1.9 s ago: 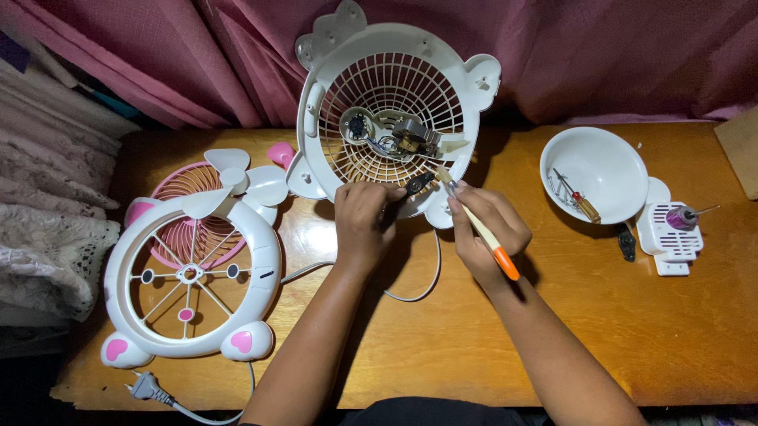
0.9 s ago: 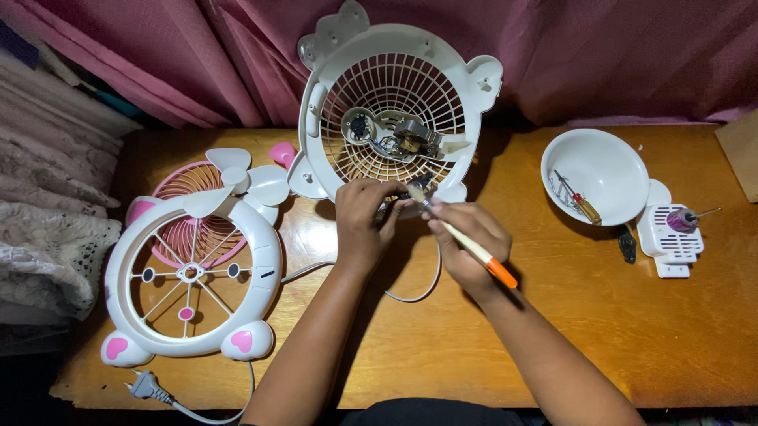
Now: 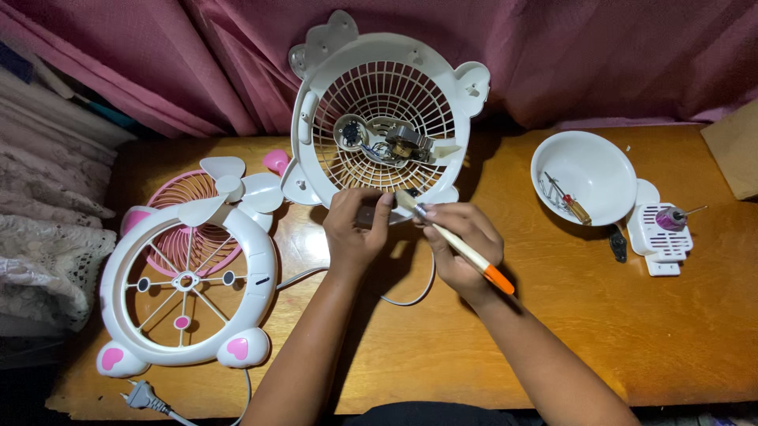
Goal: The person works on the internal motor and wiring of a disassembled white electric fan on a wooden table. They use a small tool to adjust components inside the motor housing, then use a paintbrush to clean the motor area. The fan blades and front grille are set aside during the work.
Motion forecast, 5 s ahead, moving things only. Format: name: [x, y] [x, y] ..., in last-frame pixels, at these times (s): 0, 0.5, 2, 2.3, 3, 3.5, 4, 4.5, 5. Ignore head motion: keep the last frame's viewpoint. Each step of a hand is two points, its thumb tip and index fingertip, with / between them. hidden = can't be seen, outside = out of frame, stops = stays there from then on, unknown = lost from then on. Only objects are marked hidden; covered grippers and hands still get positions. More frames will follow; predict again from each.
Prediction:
paintbrush with orange-tipped wooden handle: [457, 243] [452, 248] [458, 237] [454, 239] [472, 228] [471, 227] [473, 228] [479, 222] [454, 234]
left hand: [387, 196]/[378, 198] [391, 199]/[389, 182] stops
right hand: [422, 226]/[428, 213] [415, 232]/[421, 219] [425, 217]/[431, 206] [423, 223]/[428, 211] [441, 212]/[447, 200] [443, 210]/[446, 201] [442, 213]/[446, 201] [450, 204]/[464, 199] [430, 228]/[439, 222]

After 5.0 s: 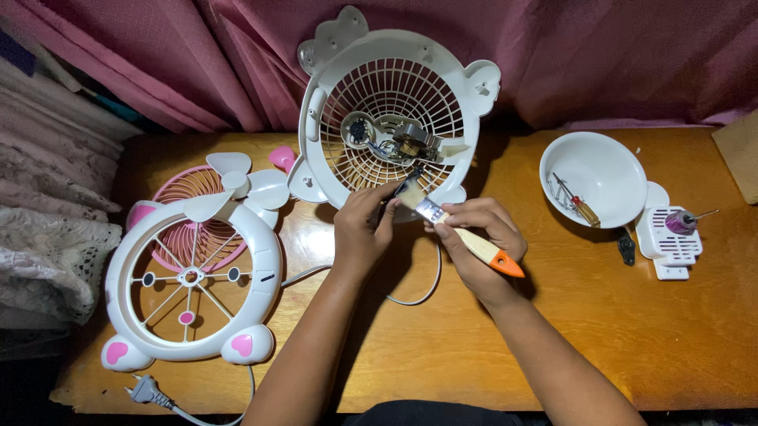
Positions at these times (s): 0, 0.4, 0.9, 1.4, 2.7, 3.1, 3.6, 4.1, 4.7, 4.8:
paintbrush with orange-tipped wooden handle: [461, 233] [476, 219] [459, 234] [472, 223] [457, 236] [470, 228] [473, 227] [466, 233] stops
right hand: [437, 227]/[446, 221] [453, 209]/[466, 205] [437, 227]/[451, 223] [449, 212]/[461, 211] [433, 231]/[449, 225] [444, 218]/[459, 217] [451, 217]/[464, 215] [447, 225]/[458, 224] stops

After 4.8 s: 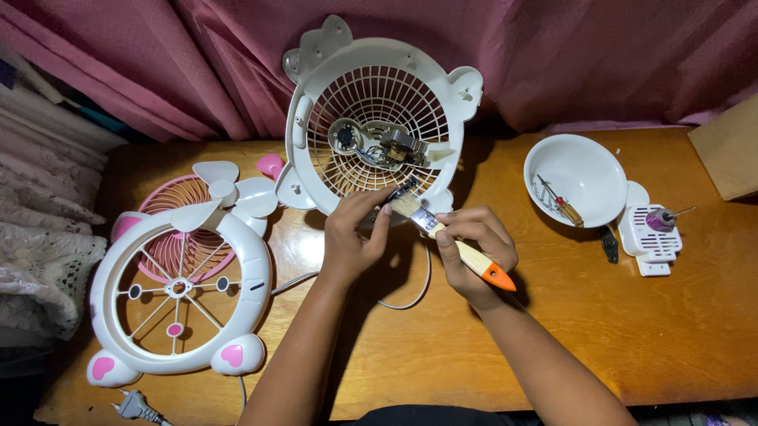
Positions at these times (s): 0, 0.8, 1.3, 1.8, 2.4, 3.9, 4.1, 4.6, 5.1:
paintbrush with orange-tipped wooden handle: [454, 243] [449, 245] [449, 246] [447, 244] [446, 244] [466, 221] [450, 227] stops
right hand: [438, 232]/[445, 230] [428, 235]/[439, 232] [426, 237]/[437, 232] [423, 238]/[435, 231] [423, 239]/[434, 231] [448, 210]/[465, 204] [430, 219]/[444, 215] [429, 227]/[438, 220] [427, 223]/[434, 215]

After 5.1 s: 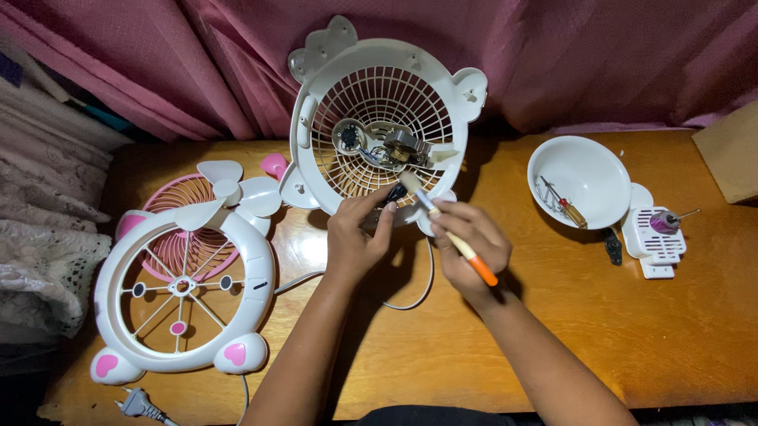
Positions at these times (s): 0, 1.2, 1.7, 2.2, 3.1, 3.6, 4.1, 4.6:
paintbrush with orange-tipped wooden handle: [450, 231] [436, 255] [460, 237] [460, 240] [469, 232] [450, 240] [475, 228] [456, 244]
right hand: [430, 222]/[437, 214] [416, 250]/[422, 242] [439, 225]/[441, 220] [438, 234]/[437, 225] [450, 220]/[458, 213] [430, 236]/[431, 229] [459, 221]/[463, 213] [432, 235]/[435, 227]

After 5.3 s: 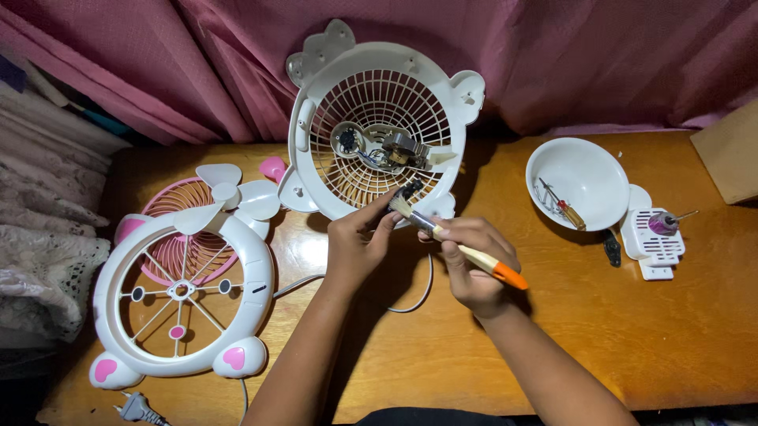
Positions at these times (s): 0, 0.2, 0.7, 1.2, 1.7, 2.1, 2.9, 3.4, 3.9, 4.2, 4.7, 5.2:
paintbrush with orange-tipped wooden handle: [458, 245] [468, 238] [459, 242] [471, 223] [478, 233] [478, 230] [453, 242] [455, 246] [465, 244] [456, 251] [467, 244] [480, 235]
right hand: [443, 240]/[440, 234] [454, 230]/[452, 225] [441, 235]/[444, 226] [469, 219]/[461, 218] [464, 228]/[468, 221] [464, 220]/[466, 214] [434, 237]/[439, 225] [436, 235]/[439, 233] [448, 235]/[449, 227] [440, 239]/[441, 236] [449, 230]/[453, 222] [465, 220]/[468, 219]

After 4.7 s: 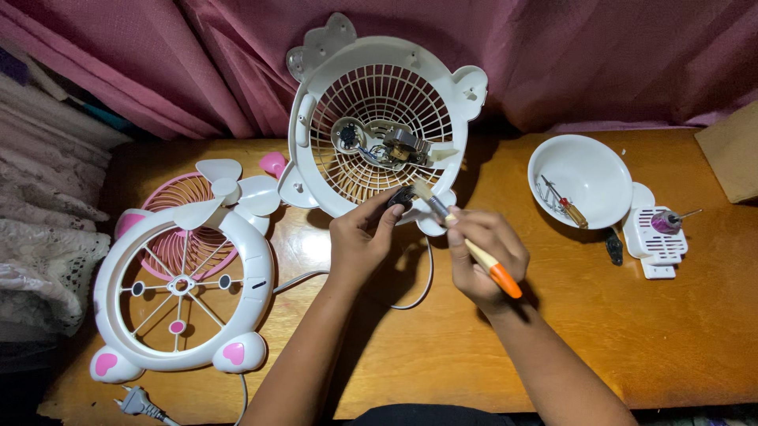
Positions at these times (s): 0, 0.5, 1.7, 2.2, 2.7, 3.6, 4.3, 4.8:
paintbrush with orange-tipped wooden handle: [468, 240] [481, 231] [480, 228] [530, 221] [643, 241] [658, 290] [648, 279] [664, 285]
small black plastic fan part: [400, 198] [399, 196] [397, 201] [423, 204] [505, 238] [593, 268] [602, 263] [608, 260]
left hand: [399, 207]/[396, 188] [398, 208]/[391, 188] [396, 214]/[396, 201] [411, 211]/[409, 198] [497, 239]/[507, 230] [589, 264]/[596, 252] [581, 270]/[581, 264] [581, 269]/[579, 266]
right hand: [450, 226]/[455, 218] [466, 216]/[469, 215] [467, 218]/[462, 217] [519, 204]/[513, 204] [640, 224]/[610, 232] [607, 284]/[620, 264] [602, 259]/[630, 255] [637, 263]/[651, 268]

